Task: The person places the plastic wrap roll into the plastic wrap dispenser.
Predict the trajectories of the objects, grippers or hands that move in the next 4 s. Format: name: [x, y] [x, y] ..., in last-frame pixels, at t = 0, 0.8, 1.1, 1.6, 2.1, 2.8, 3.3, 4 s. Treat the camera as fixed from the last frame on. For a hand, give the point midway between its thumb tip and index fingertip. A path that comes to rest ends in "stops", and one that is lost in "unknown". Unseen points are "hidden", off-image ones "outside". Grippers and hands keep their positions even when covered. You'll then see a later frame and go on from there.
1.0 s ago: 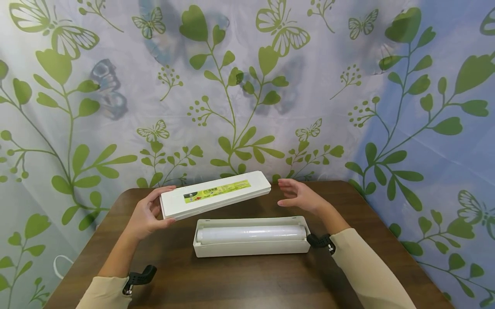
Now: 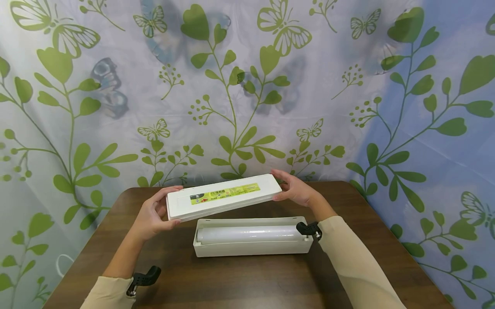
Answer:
white dispenser lid with green label: [224, 196] [227, 195] [227, 193] [230, 193] [235, 194] [241, 194] [245, 197] [250, 204]
left hand: [183, 207] [185, 203] [186, 200] [187, 200] [192, 202] [198, 202] [202, 205] [207, 210]
right hand: [275, 184] [275, 186] [275, 186] [278, 186] [284, 188] [289, 190] [293, 194] [297, 202]

